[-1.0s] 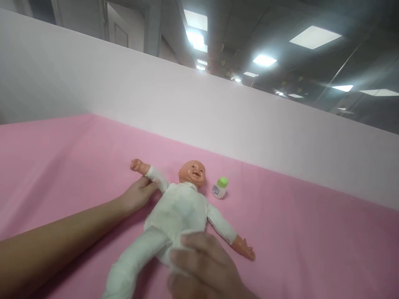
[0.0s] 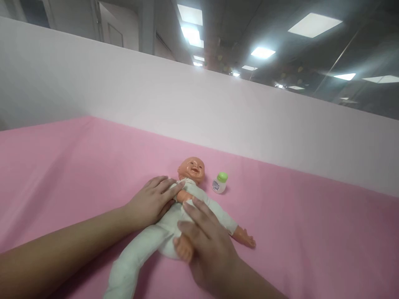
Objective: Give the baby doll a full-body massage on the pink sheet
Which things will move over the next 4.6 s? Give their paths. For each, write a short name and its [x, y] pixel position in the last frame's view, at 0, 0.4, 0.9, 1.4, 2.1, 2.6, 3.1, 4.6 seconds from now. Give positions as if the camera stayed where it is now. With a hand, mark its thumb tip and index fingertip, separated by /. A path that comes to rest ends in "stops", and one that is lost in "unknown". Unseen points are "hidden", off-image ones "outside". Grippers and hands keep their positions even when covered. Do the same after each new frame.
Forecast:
left hand: [172, 200]/[183, 186] [168, 187]/[171, 179] [152, 168]/[152, 171] [173, 198]/[182, 183] [162, 178]/[165, 174] [155, 171]/[156, 173] [173, 195]/[179, 179] [173, 195]/[181, 183]
right hand: [184, 246]/[178, 230] [180, 261]/[184, 226] unknown

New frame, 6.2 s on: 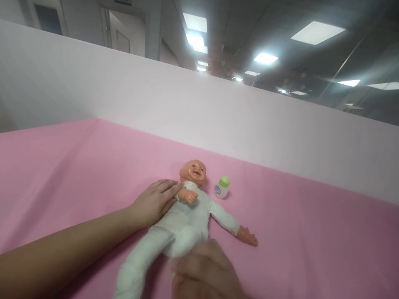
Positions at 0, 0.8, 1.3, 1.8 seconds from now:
left hand: [176, 199]/[183, 188] [161, 176]/[160, 177] unknown
right hand: outside/[167, 289] outside/[182, 271] unknown

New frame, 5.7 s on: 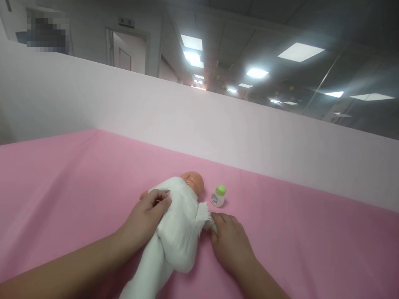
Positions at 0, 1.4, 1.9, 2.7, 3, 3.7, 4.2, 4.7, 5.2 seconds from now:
baby doll in white outfit: [178, 219] [187, 217] [186, 213] [186, 215] [187, 217] [186, 220] [187, 220] [188, 224] [184, 235]
left hand: [168, 196]/[169, 199] [168, 262]/[183, 204] [179, 239]/[184, 215] [182, 240]/[183, 243] [182, 240]/[180, 249] [181, 236]/[184, 240] [183, 241]/[181, 241] [183, 227]/[193, 223] [184, 238]/[183, 238]
right hand: [216, 232]/[209, 222] [192, 270]/[196, 214] [193, 251]/[197, 225] [188, 254]/[183, 242] [190, 255]/[184, 249] [192, 248]/[188, 234] [190, 247]/[187, 230] [198, 234]/[192, 220] [191, 244]/[190, 235]

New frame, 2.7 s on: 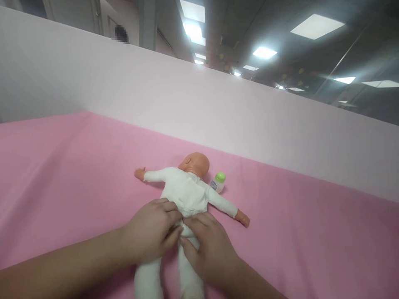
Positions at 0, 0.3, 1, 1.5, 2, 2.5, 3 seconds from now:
baby doll in white outfit: [185, 202] [185, 204] [185, 207] [185, 207] [187, 211] [182, 222] [183, 223]
left hand: [180, 227]/[181, 230] [180, 227]/[178, 235] [179, 223]/[183, 227] [181, 228]/[179, 227] [181, 214]/[192, 210] [183, 225]/[181, 224] [184, 215]/[186, 213]
right hand: [187, 239]/[182, 228] [189, 241]/[183, 235] [191, 234]/[187, 221] [189, 233]/[186, 216] [197, 220]/[191, 207] [189, 231]/[188, 222] [185, 228]/[188, 207]

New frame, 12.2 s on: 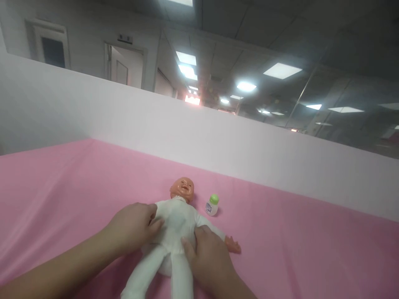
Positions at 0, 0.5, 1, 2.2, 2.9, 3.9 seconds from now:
left hand: [161, 219]/[152, 225] [187, 178]/[183, 174] [183, 182]/[180, 176] [184, 182]/[182, 177] [180, 179]/[181, 175] [182, 180]/[181, 176]
right hand: [187, 238]/[191, 241] [191, 176]/[192, 175] [186, 182]/[193, 177] [186, 183]/[195, 180] [191, 184]/[194, 179] [190, 181]/[193, 179]

